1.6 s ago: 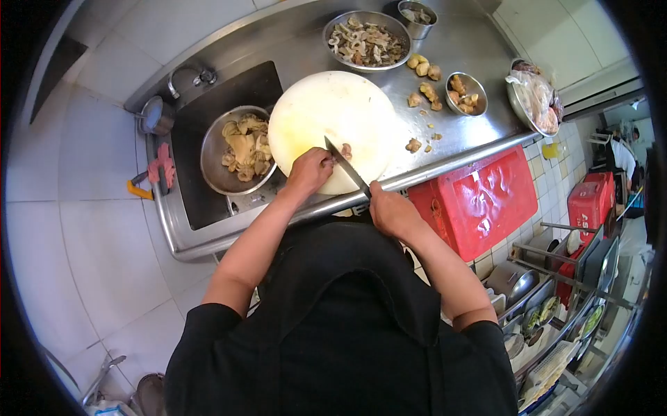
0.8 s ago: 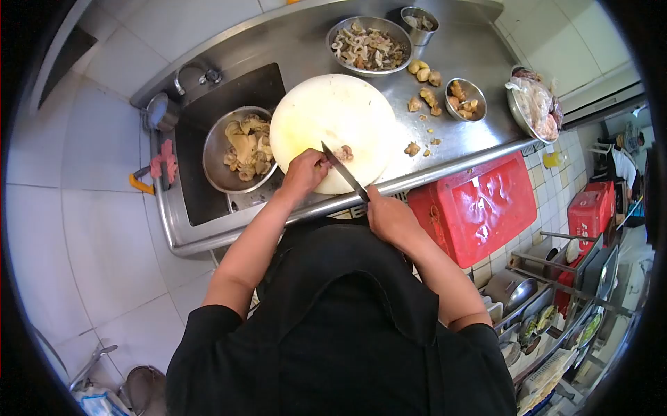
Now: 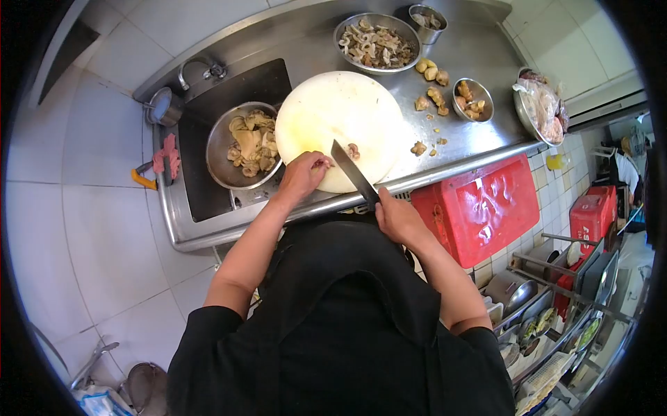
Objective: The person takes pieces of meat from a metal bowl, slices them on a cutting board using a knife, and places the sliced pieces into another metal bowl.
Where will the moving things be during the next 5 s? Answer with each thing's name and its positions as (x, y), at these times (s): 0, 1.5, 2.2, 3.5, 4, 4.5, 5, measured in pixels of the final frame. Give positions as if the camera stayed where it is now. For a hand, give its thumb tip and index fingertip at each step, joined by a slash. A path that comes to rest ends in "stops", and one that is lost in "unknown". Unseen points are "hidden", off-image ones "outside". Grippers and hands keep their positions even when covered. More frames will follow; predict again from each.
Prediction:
steel cleaver: (355, 175) (350, 176) (343, 168) (396, 158) (392, 154) (398, 166) (374, 154)
small pinkish meat piece: (328, 162) (330, 162) (332, 162) (357, 150) (353, 151) (355, 149) (353, 135)
left hand: (325, 163)/(325, 159) (325, 166)/(324, 160) (327, 166)/(325, 160) (363, 156)/(363, 140) (357, 138)/(361, 137) (353, 154)/(362, 141) (353, 142)/(354, 124)
right hand: (380, 204)/(385, 200) (376, 206)/(381, 203) (368, 197)/(373, 193) (413, 191)/(413, 178) (412, 187)/(416, 181) (411, 195)/(408, 194) (387, 179)/(386, 180)

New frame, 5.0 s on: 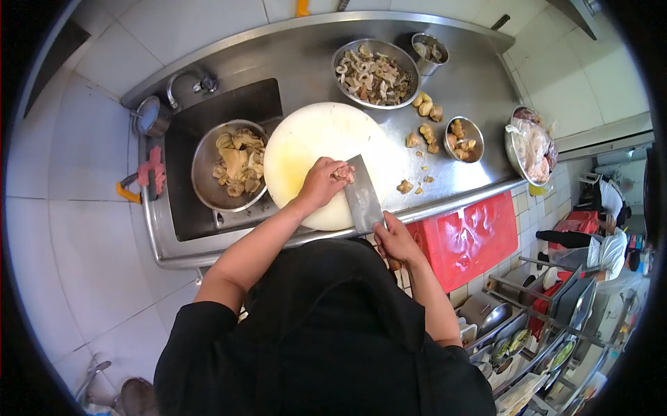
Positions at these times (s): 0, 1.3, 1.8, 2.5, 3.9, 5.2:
steel cleaver: (363, 196) (360, 201) (363, 210) (364, 218) (373, 211) (362, 205)
left hand: (342, 180)/(345, 162) (245, 190)/(241, 180) (225, 180)/(225, 184) (234, 184)/(232, 183) (315, 170)/(321, 157) (344, 203)/(344, 191)
right hand: (373, 222)/(371, 222) (374, 232)/(380, 230) (373, 243)/(380, 242) (372, 253)/(379, 250) (385, 244)/(388, 240) (377, 240)/(382, 238)

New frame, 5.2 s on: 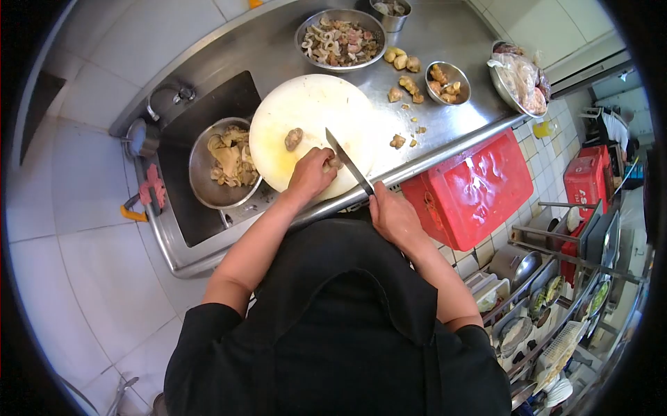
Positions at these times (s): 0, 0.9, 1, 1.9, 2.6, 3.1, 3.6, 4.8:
steel cleaver: (349, 162) (358, 174) (357, 172) (339, 169) (347, 179) (329, 161) (346, 182) (360, 170)
small rounded meat chunk: (332, 162) (318, 156) (323, 162) (328, 165) (327, 166) (328, 167) (326, 164) (337, 159)
left hand: (334, 167)/(331, 156) (325, 156)/(313, 151) (330, 165)/(317, 158) (331, 167)/(327, 161) (326, 169)/(323, 162) (327, 171)/(325, 165) (325, 170)/(322, 163) (337, 161)/(334, 153)
right hand: (372, 195)/(378, 193) (381, 204)/(386, 201) (379, 204)/(385, 200) (372, 199)/(371, 197) (377, 210)/(382, 205) (363, 186)/(362, 184) (381, 209)/(382, 205) (384, 198)/(391, 193)

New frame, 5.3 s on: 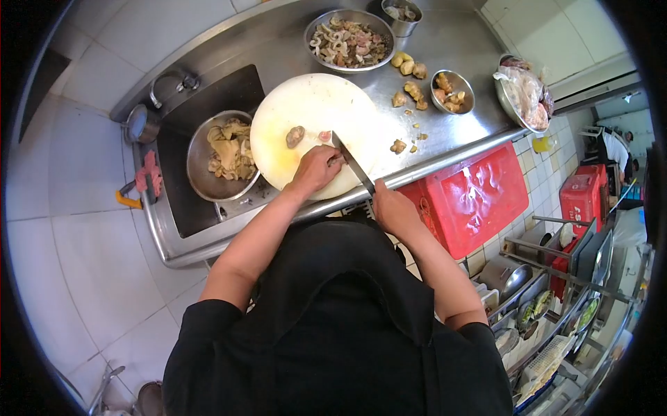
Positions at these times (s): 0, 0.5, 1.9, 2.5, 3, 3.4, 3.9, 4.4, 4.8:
steel cleaver: (353, 163) (360, 172) (349, 145) (410, 154) (358, 162) (351, 168) (351, 175) (340, 156) (348, 176)
small rounded meat chunk: (339, 157) (338, 158) (336, 118) hidden hidden hidden hidden hidden hidden
oval brownish meat chunk: (295, 136) (295, 136) (295, 136) (295, 136) (318, 155) (327, 163) stops
left hand: (341, 159)/(338, 152) (340, 157)/(338, 150) (337, 112)/(331, 103) (301, 91)/(296, 86) (320, 162)/(321, 152) (323, 164)/(328, 152) (329, 167)/(331, 158) stops
right hand: (381, 193)/(383, 192) (386, 203)/(390, 199) (354, 171)/(358, 175) (414, 185)/(413, 190) (374, 195)/(379, 192) (373, 201)/(379, 198) (381, 210)/(384, 207) (367, 185)/(369, 184) (378, 208)/(379, 203)

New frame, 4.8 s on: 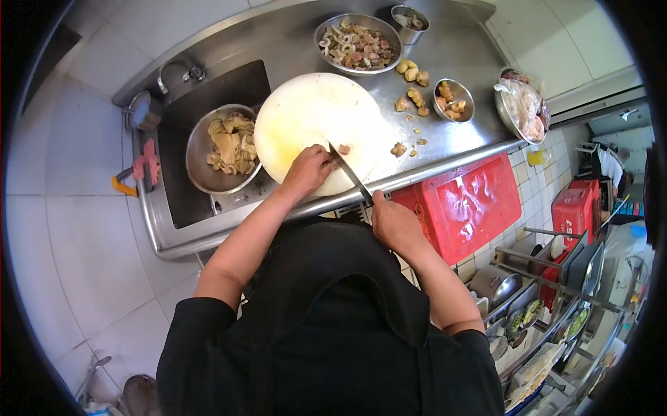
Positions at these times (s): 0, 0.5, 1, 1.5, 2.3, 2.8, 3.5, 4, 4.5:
steel cleaver: (351, 174) (339, 152) (349, 175) (335, 157) (335, 164) (349, 172) (336, 165) (355, 150) (374, 174)
oval brownish meat chunk: (331, 161) (329, 160) (328, 161) (326, 160) (324, 160) (324, 164) (323, 159) (338, 159) (347, 154)
left hand: (334, 164)/(330, 157) (329, 164)/(327, 155) (327, 164)/(326, 155) (325, 163)/(324, 155) (324, 163)/(322, 157) (322, 164)/(322, 156) (323, 162)/(320, 156) (320, 149)/(317, 143) (345, 165)/(351, 152)
right hand: (380, 207)/(381, 202) (364, 180)/(366, 178) (380, 207)/(380, 203) (365, 187)/(364, 184) (362, 191)/(363, 187) (372, 203)/(376, 199) (360, 192)/(363, 189) (373, 183)/(379, 179) (387, 203)/(388, 195)

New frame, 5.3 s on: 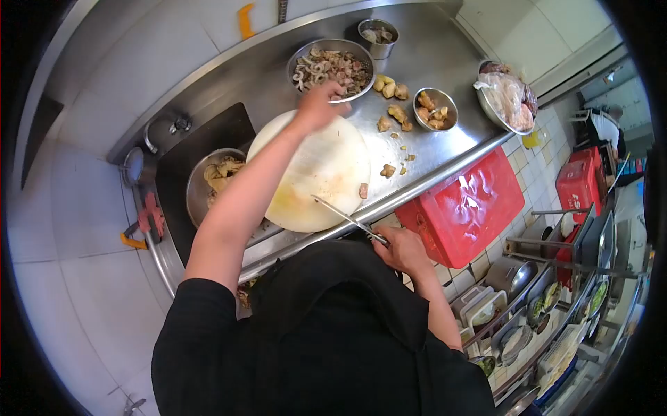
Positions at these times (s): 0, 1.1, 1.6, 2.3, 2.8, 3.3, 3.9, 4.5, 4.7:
steel cleaver: (345, 216) (351, 217) (356, 212) (354, 217) (356, 214) (383, 212) (368, 199) (390, 200) (376, 201)
large flat beige piece of tripe: (217, 178) (217, 178) (217, 178) (226, 190) (191, 179) (315, 192) (301, 190) (310, 188) (312, 191)
left hand: (346, 106)/(341, 90) (246, 108)/(247, 108) (208, 205)/(210, 205) (225, 185)/(224, 185) (195, 169)/(199, 161) (304, 179)/(305, 176) (304, 172)/(306, 167) (294, 189)/(291, 175) (292, 197)/(288, 183)
right hand: (377, 238)/(379, 232) (377, 242)/(381, 235) (372, 243)/(377, 237) (360, 252)/(367, 245) (369, 245)/(374, 238) (394, 244)/(395, 241) (382, 235)/(382, 230) (396, 234)/(395, 234) (387, 236)/(388, 232)

